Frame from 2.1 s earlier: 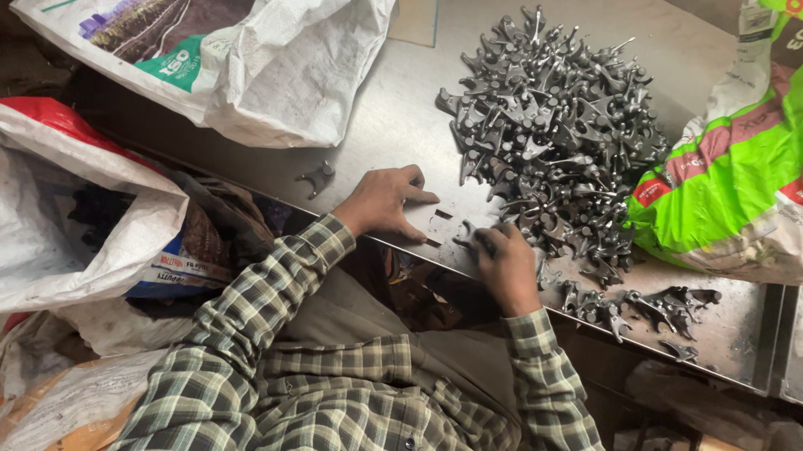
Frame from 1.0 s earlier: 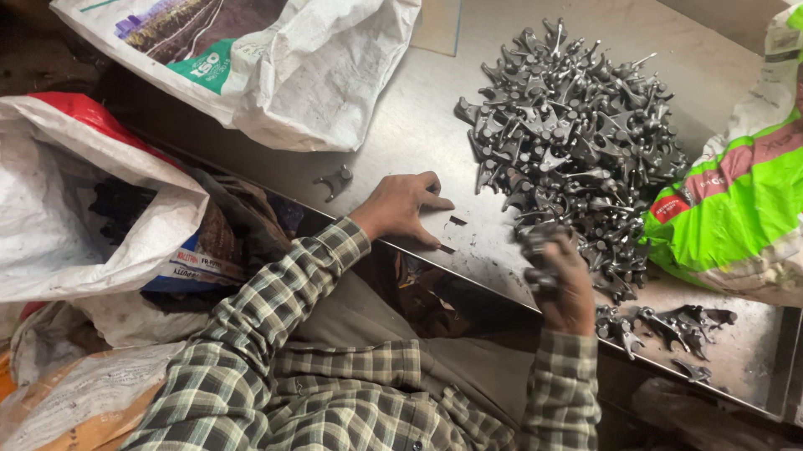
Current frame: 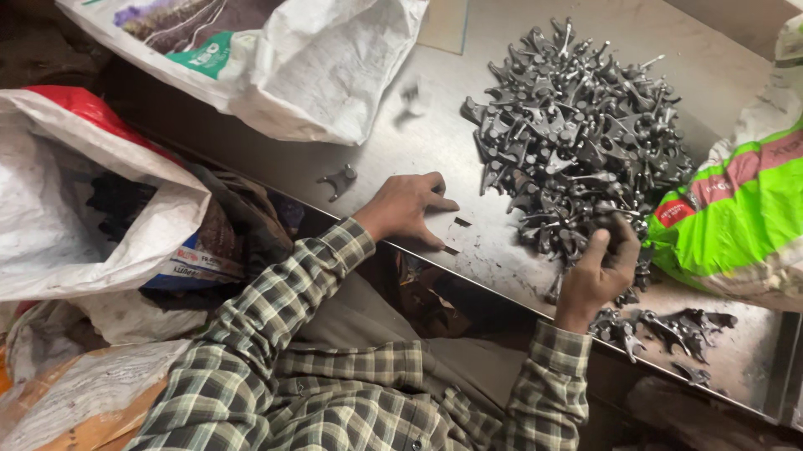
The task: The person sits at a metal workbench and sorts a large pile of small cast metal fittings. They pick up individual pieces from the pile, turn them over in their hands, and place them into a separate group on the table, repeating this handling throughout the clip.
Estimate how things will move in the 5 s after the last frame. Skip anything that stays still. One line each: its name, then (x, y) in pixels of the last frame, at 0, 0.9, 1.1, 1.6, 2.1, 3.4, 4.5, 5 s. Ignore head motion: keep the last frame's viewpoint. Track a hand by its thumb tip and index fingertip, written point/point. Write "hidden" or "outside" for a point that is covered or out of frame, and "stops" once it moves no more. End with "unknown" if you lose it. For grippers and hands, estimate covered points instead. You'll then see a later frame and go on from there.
forked cast metal fitting: (410, 100) (410, 100) (410, 100) (410, 100) (438, 140) hidden hidden hidden
forked cast metal fitting: hidden (493, 251) (484, 248) (500, 236) hidden hidden hidden hidden
forked cast metal fitting: hidden hidden hidden hidden hidden hidden (533, 239) (495, 242)
right hand: (605, 230)/(615, 214) (490, 259)/(506, 245) (483, 256)/(495, 239) (498, 234)/(502, 219) (426, 134)/(427, 107) (695, 290)/(685, 263) (513, 229)/(532, 238) (490, 251)/(504, 232)

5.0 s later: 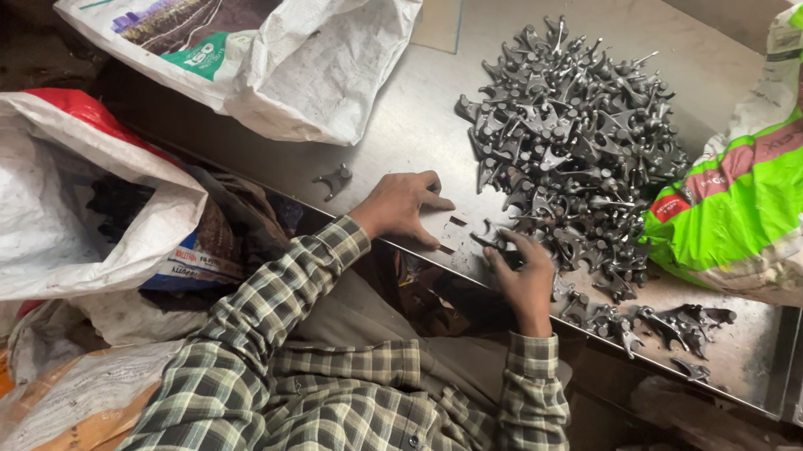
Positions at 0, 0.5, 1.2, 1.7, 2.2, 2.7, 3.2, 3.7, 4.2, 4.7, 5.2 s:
forked cast metal fitting: (493, 241) (472, 240) hidden hidden hidden hidden hidden hidden hidden hidden hidden
forked cast metal fitting: hidden hidden (524, 222) (496, 248) (469, 239) hidden hidden hidden hidden hidden hidden
forked cast metal fitting: hidden hidden hidden hidden hidden (565, 284) (528, 282) (476, 245) (468, 241) hidden hidden
right hand: (488, 250)/(502, 230) (475, 248)/(483, 231) (525, 235)/(525, 213) (497, 264)/(508, 241) (469, 248)/(478, 230) (585, 259)/(577, 261) (524, 288)/(542, 278) (475, 253)/(485, 235) (467, 247)/(476, 229) (668, 299)/(624, 265) (534, 201)/(540, 169)

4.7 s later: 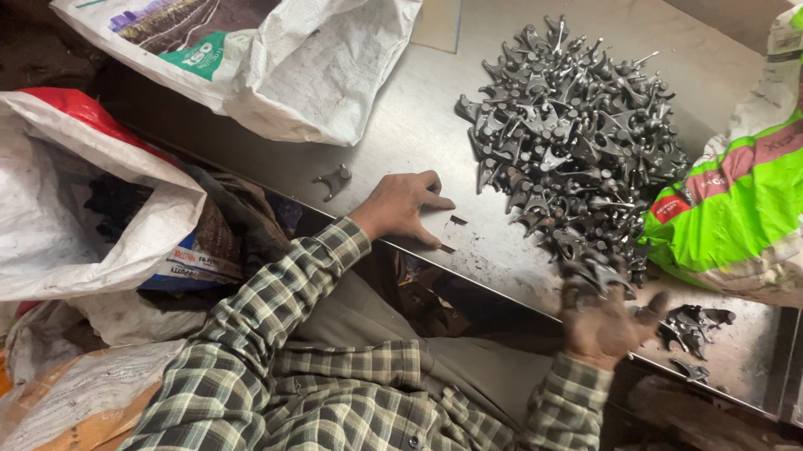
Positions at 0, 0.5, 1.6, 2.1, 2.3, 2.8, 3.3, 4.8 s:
forked cast metal fitting: hidden hidden hidden hidden hidden hidden (498, 255) (476, 241)
right hand: (667, 299)/(623, 265) (534, 201)/(540, 169) (460, 246)/(488, 239) (474, 252)/(479, 234) (470, 248)/(473, 229) (538, 248)/(543, 245) (496, 262)/(510, 247) (485, 251)/(484, 224)

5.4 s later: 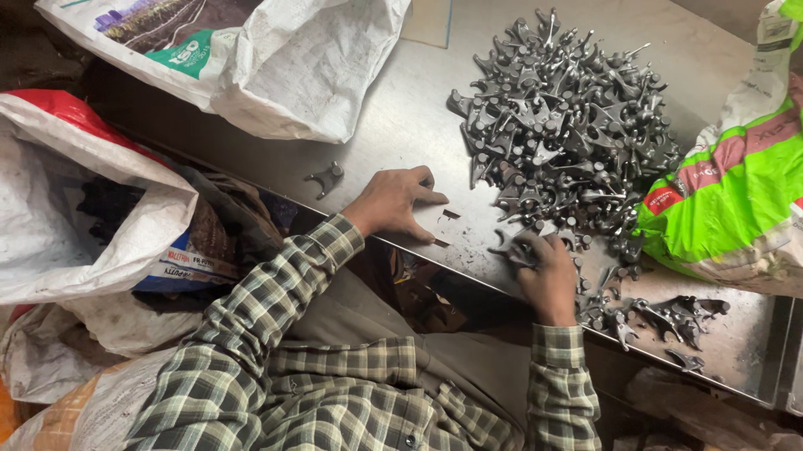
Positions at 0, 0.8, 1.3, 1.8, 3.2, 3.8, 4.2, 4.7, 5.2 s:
forked cast metal fitting: (511, 249) (468, 237) hidden hidden hidden hidden hidden hidden hidden
forked cast metal fitting: hidden hidden (552, 251) (507, 247) hidden hidden hidden hidden hidden
right hand: (517, 258)/(520, 237) (474, 244)/(475, 219) (547, 259)/(545, 228) (504, 253)/(506, 241) (619, 262)/(594, 229) (509, 182)/(524, 143) (551, 303)/(601, 277) (527, 235)/(562, 228) (502, 230)/(512, 203)

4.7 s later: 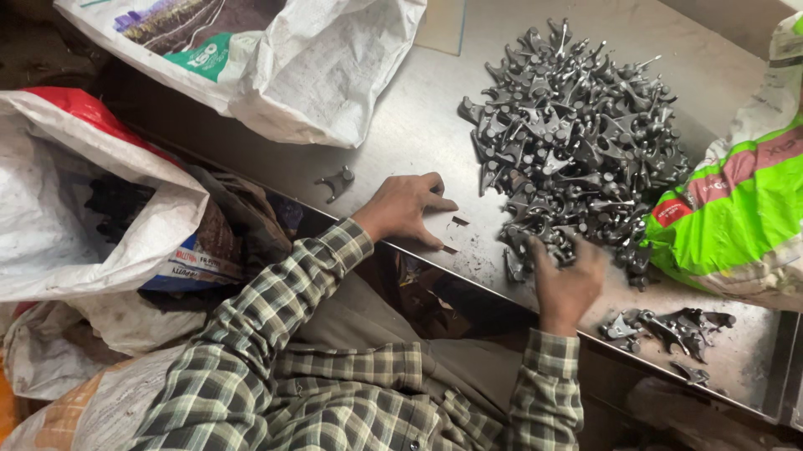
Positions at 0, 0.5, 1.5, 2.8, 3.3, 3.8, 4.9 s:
forked cast metal fitting: hidden (521, 233) (477, 241) (472, 231) (477, 235) (489, 236) hidden
right hand: (532, 242)/(567, 236) (508, 237)/(518, 210) (477, 248)/(484, 233) (478, 234)/(488, 224) (479, 237)/(489, 230) (504, 232)/(515, 227) (481, 266)/(490, 250)

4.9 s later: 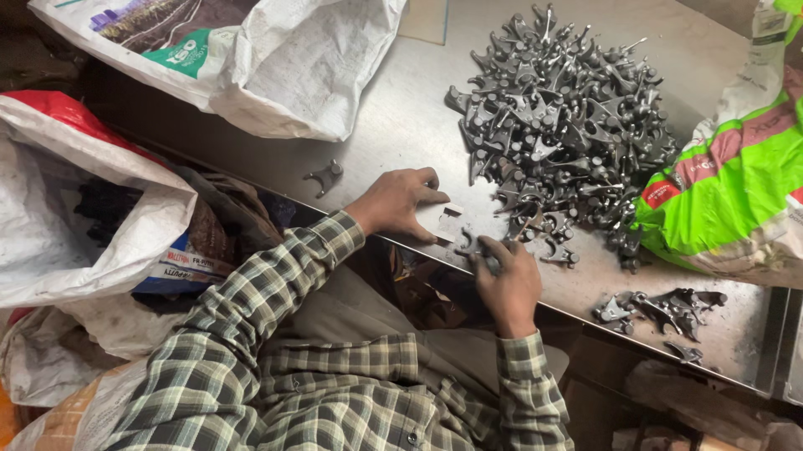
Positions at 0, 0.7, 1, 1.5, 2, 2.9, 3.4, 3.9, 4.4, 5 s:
forked cast metal fitting: (474, 248) (466, 232) (471, 230) hidden hidden hidden hidden hidden hidden hidden
forked cast metal fitting: hidden hidden hidden hidden hidden (486, 236) (469, 233) (505, 241) hidden hidden
forked cast metal fitting: hidden hidden hidden hidden hidden hidden hidden hidden (488, 242) (465, 232)
right hand: (475, 256)/(484, 240) (472, 240)/(478, 226) (478, 236)/(486, 226) (682, 252)/(666, 220) (549, 224)/(567, 215) (484, 246)/(501, 227) (470, 246)/(478, 228) (499, 242)/(504, 226) (490, 252)/(503, 231) (462, 244)/(474, 219)

